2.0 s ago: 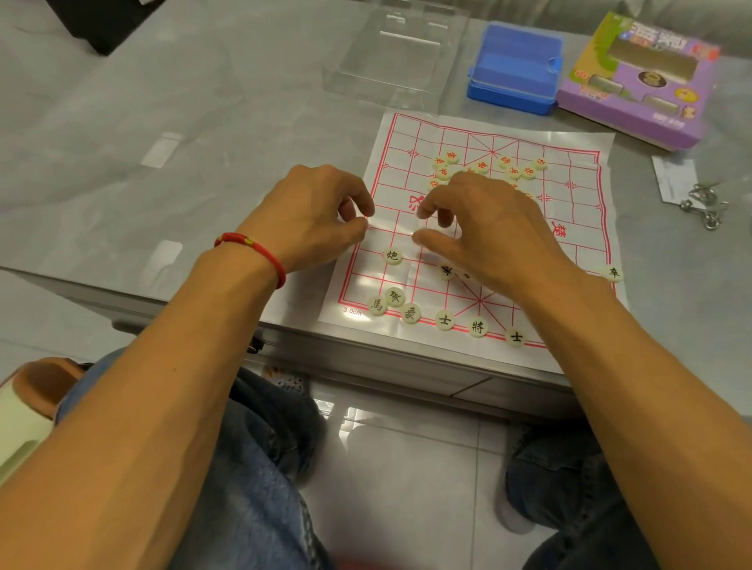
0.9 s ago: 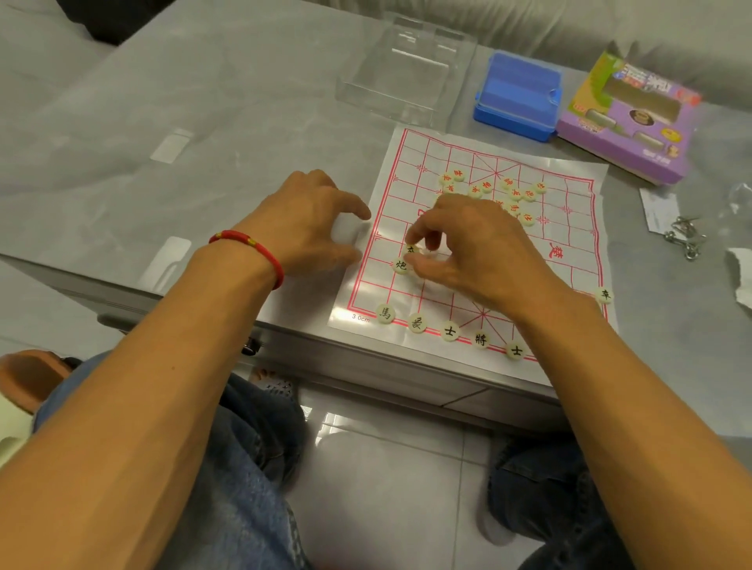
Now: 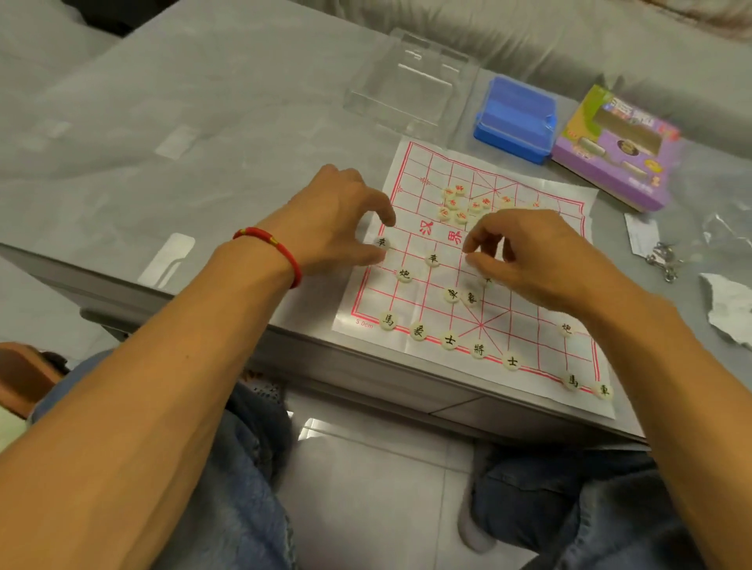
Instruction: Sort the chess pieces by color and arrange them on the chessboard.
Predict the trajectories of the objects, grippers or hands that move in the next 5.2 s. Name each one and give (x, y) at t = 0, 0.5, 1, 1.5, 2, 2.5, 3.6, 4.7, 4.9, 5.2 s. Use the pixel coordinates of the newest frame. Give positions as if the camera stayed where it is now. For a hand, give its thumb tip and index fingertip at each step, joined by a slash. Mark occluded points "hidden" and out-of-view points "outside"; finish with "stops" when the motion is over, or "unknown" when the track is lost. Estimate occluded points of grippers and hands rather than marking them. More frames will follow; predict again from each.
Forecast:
black chariot piece: (452, 294) (453, 291) (365, 283) (356, 311) (355, 309) hidden (355, 310) stops
black elephant piece: (471, 299) (471, 299) (471, 299) (471, 299) (473, 296) (535, 320) (541, 370) stops
left hand: (391, 251)/(393, 215) (466, 293)/(469, 275) (370, 290)/(395, 248) (358, 317)/(386, 284) (357, 314)/(390, 281) (425, 283)/(444, 263) (407, 243)/(419, 227) (410, 275)/(407, 250) (408, 275)/(406, 249) (412, 264)/(407, 237)
right hand: (467, 257)/(463, 249) (506, 272)/(500, 258) (485, 284)/(476, 271) (485, 284)/(476, 275) (469, 305)/(464, 279) (530, 330)/(533, 310) (582, 354)/(583, 329) (558, 333)/(564, 311) (557, 332)/(563, 310) (566, 326)/(572, 301)

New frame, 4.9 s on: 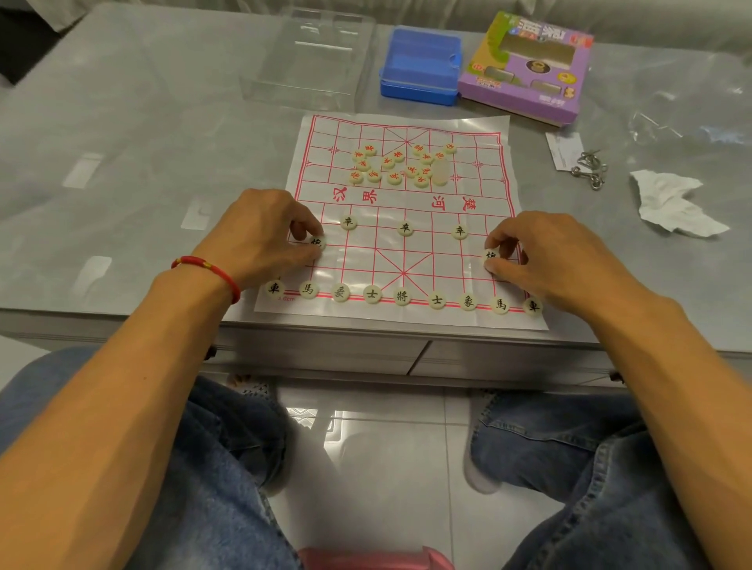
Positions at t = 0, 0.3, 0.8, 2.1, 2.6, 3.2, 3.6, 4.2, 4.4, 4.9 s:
red general piece: (418, 150) (418, 150) (418, 150) (418, 150) (418, 150) (418, 150) (414, 149) (403, 121) stops
left hand: (324, 243)/(320, 219) (323, 231)/(316, 206) (369, 125)/(369, 115) (294, 126)/(296, 116) (306, 135)/(311, 119) (308, 137)/(311, 121) (306, 137)/(310, 121) (309, 137)/(311, 120) stops
right hand: (481, 263)/(487, 241) (483, 253)/(488, 229) (441, 175)/(443, 161) (429, 133)/(433, 123) (434, 135)/(435, 125) (429, 130)/(437, 121) (408, 150)/(408, 139) (400, 111)/(407, 108) (418, 107)/(406, 102) (402, 120)/(413, 114)

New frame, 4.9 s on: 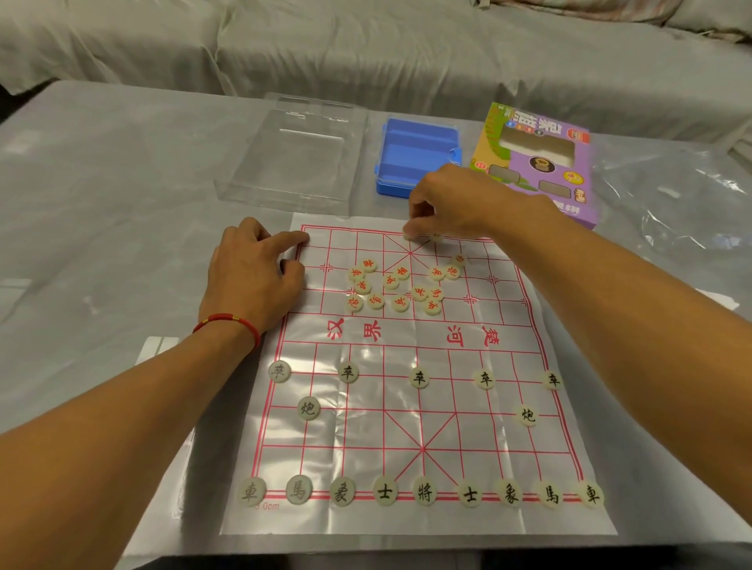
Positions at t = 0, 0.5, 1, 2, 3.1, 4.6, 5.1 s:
red advisor piece: (458, 260) (458, 260) (458, 260) (379, 232) (383, 231) hidden hidden
red elephant piece: (368, 264) (368, 264) (368, 264) (368, 264) (368, 264) (361, 221) (359, 230)
right hand: (404, 227)/(414, 218) (412, 229)/(408, 219) (468, 242)/(456, 227) (378, 228)/(388, 211) (391, 229)/(384, 216) (356, 224)/(356, 210) (356, 230)/(359, 209)

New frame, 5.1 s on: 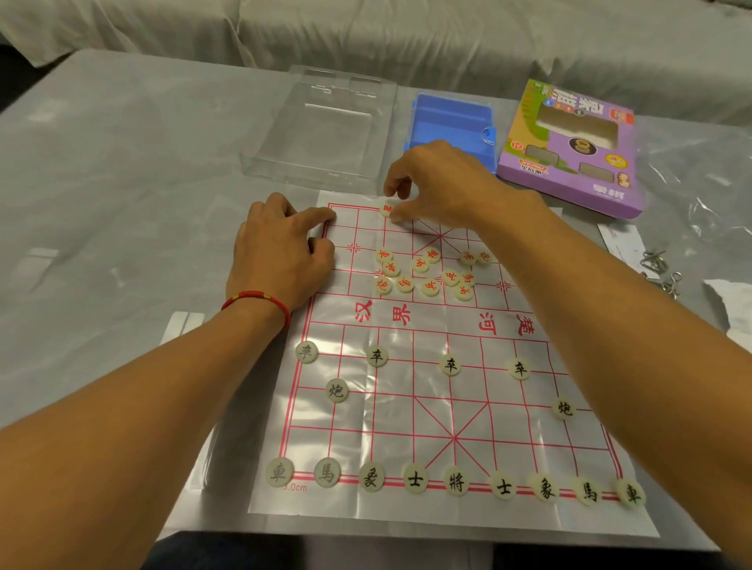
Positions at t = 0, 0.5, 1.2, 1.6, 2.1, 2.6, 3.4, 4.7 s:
red elephant piece: (432, 255) (432, 255) (514, 238) (517, 243) (497, 225) (495, 222) hidden (497, 222)
right hand: (385, 210)/(388, 188) (424, 237)/(418, 230) (505, 244)/(523, 234) (527, 224)/(523, 219) (491, 227)/(499, 214) (494, 225)/(498, 209) (457, 227)/(436, 206) (485, 262)/(481, 238)

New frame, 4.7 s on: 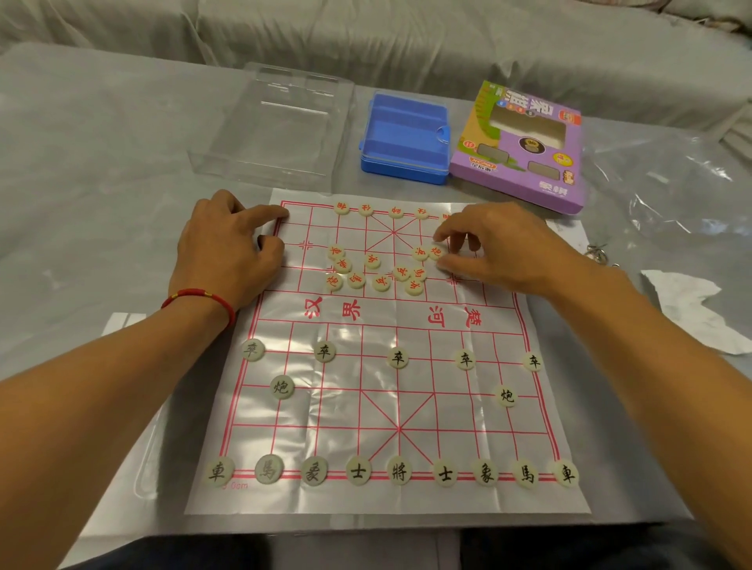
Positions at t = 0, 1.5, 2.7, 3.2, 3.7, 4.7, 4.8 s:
red cannon piece: (437, 251) (478, 261) hidden hidden hidden (479, 259) (479, 259)
red soldier piece: (421, 253) (421, 253) (456, 274) stops
red horse piece: (418, 274) (418, 274) (418, 274) (418, 274) (418, 274) (472, 223) (473, 222)
right hand: (436, 257)/(433, 233) (471, 264)/(480, 250) (448, 280)/(452, 261) (452, 282)/(451, 263) (440, 281)/(438, 251) (462, 229)/(476, 211) (471, 230)/(475, 207)

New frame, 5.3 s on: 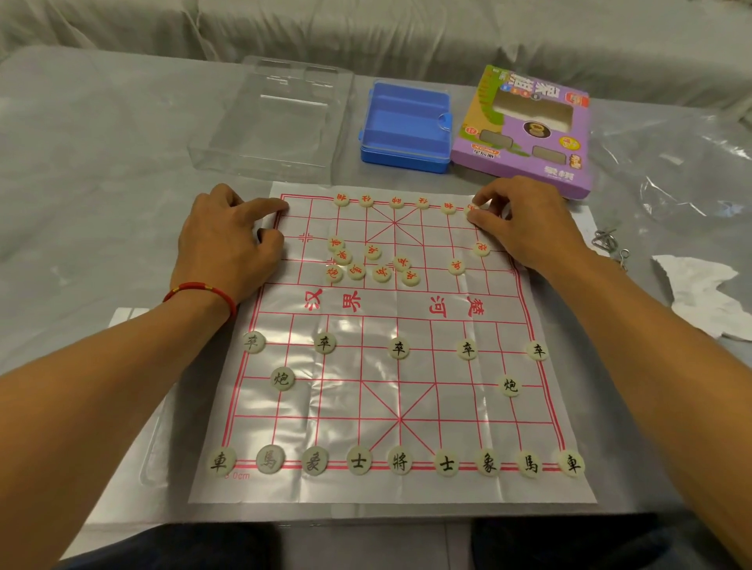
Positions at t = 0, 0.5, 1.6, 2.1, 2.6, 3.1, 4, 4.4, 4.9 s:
red soldier piece: (410, 277) (410, 277) (478, 252) (517, 269) (513, 268) hidden hidden hidden hidden
right hand: (467, 208)/(475, 196) (468, 209)/(476, 194) (476, 262)/(478, 241) (510, 280)/(517, 264) (497, 275)/(510, 252) (395, 268)/(389, 238) (385, 266)/(381, 233) (390, 266)/(388, 244) (367, 265)/(364, 231)

